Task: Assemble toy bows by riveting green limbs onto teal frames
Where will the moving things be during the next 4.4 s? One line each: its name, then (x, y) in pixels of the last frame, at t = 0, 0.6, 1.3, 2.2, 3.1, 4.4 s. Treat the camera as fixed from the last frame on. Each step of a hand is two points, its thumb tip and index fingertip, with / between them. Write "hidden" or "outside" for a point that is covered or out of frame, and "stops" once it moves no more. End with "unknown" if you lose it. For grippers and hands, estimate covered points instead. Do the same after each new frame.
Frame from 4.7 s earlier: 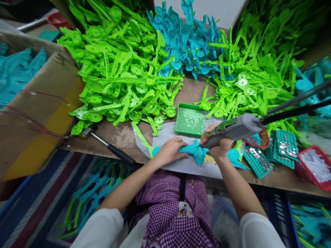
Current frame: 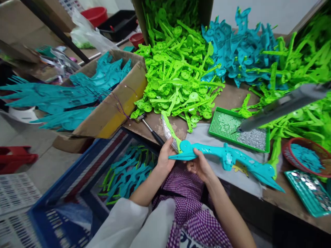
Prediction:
teal toy bow with green limbs: (227, 156) (227, 158) (227, 156) (222, 151) (229, 148) (204, 145)
left hand: (173, 138)/(177, 136) (172, 141)/(174, 140) (173, 137)/(174, 137) (167, 127)/(168, 126) (306, 190)/(285, 174) (162, 148)/(152, 143)
right hand: (193, 148)/(186, 157) (193, 150)/(189, 159) (195, 153)/(190, 162) (315, 161)/(312, 166) outside (281, 180)/(282, 173)

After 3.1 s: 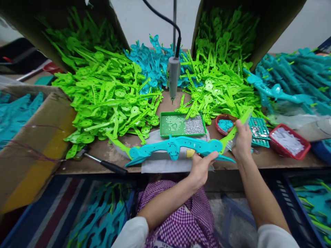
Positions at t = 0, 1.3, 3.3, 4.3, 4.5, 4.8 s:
teal toy bow with green limbs: (173, 146) (162, 152) (152, 169) (155, 168) (156, 167) (159, 158)
small hammer with black handle: (101, 162) (97, 169) (210, 182) (212, 172) (223, 173) (224, 174)
left hand: (218, 154)/(211, 148) (118, 177)/(103, 177) (170, 172)/(177, 158) (170, 170)/(177, 158) (170, 170)/(177, 158) (171, 166)/(179, 155)
right hand: (238, 122)/(236, 125) (216, 152)/(217, 147) (204, 178)/(204, 174) (213, 170)/(211, 175) (223, 172)/(221, 179) (221, 172)/(215, 177)

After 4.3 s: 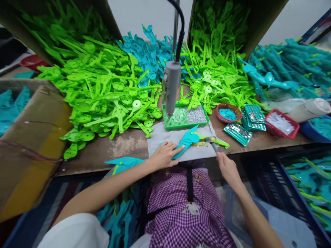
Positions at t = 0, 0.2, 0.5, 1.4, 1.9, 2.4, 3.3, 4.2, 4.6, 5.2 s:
teal toy bow with green limbs: (163, 158) (164, 157) (166, 149) (167, 145) (166, 147) (166, 146) (154, 145) (166, 137) (169, 136) (164, 142)
small hammer with black handle: (219, 157) (228, 158) (233, 155) (149, 156) (134, 160) (125, 147) (138, 105) stops
left hand: (179, 159)/(184, 147) (179, 159)/(184, 147) (179, 155)/(186, 144) (99, 173)/(98, 177) (101, 172)/(99, 176) (101, 174)/(95, 175) (64, 170)/(65, 181) (79, 156)/(47, 156) (176, 139)/(171, 125) (171, 132)/(167, 137)
right hand: (220, 154)/(218, 160) (229, 155)/(228, 162) (231, 152)/(225, 158) (146, 163)/(137, 155) (127, 167)/(118, 160) (116, 149)/(110, 140) (132, 160)/(125, 158) (183, 136)/(179, 130) (183, 136)/(180, 130) (209, 142)/(203, 137)

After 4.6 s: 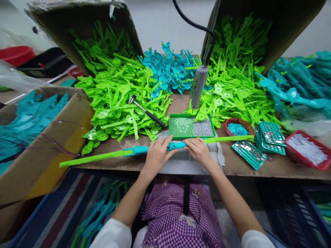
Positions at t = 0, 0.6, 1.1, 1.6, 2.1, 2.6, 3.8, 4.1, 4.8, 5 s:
teal toy bow with green limbs: (171, 146) (167, 150) (169, 151) (170, 149) (171, 152) (170, 158) (167, 142) (165, 141) (167, 153) (168, 153)
left hand: (177, 150)/(174, 136) (171, 144)/(168, 148) (140, 157)/(145, 149) (119, 164)/(121, 159) (101, 169)/(101, 161) (151, 176)/(154, 167) (195, 148)/(200, 142) (198, 147)/(200, 142) (159, 156)/(160, 148) (159, 156)/(160, 147)
right hand: (185, 148)/(183, 141) (209, 160)/(202, 154) (209, 152)/(199, 146) (205, 152)/(196, 145) (207, 153)/(198, 147) (205, 168)/(198, 163) (203, 147)/(200, 143) (203, 147)/(200, 142) (307, 141)/(305, 146) (262, 150)/(262, 149)

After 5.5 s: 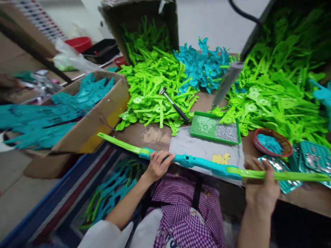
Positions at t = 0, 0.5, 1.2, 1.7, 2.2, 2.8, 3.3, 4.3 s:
teal toy bow with green limbs: (186, 161) (131, 186) (106, 207) (116, 206) (118, 197) (118, 197) (118, 197) hidden
teal bow frame half with wires: hidden hidden hidden hidden hidden (54, 117) (80, 66) hidden
left hand: (170, 159)/(174, 155) (119, 196)/(116, 189) (100, 217)/(98, 212) (107, 217)/(106, 213) (88, 183)/(75, 184) (43, 126)/(23, 128) (96, 138)/(96, 138) unknown
right hand: (270, 171)/(265, 162) (173, 163)/(169, 151) (122, 174)/(123, 169) (145, 178)/(148, 175) (154, 186)/(157, 183) (175, 178)/(174, 174) (165, 156)/(167, 141) (146, 165)/(148, 159)

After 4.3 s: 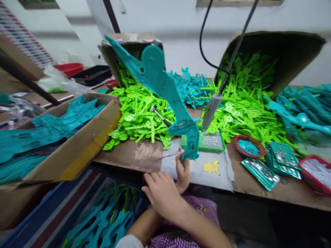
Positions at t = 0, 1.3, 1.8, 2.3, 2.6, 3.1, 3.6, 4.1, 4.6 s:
teal bow frame half with wires: hidden (218, 129) (214, 117) (212, 122) (213, 122) (212, 123) (211, 123) (215, 122) (216, 124)
right hand: (140, 179)/(142, 174) (254, 157)/(251, 156) (250, 162)/(246, 160) (230, 142)/(227, 141) (218, 147)/(214, 146) (224, 149)/(220, 144) (219, 150)/(217, 145) (253, 159)/(252, 159) (218, 149)/(214, 147)

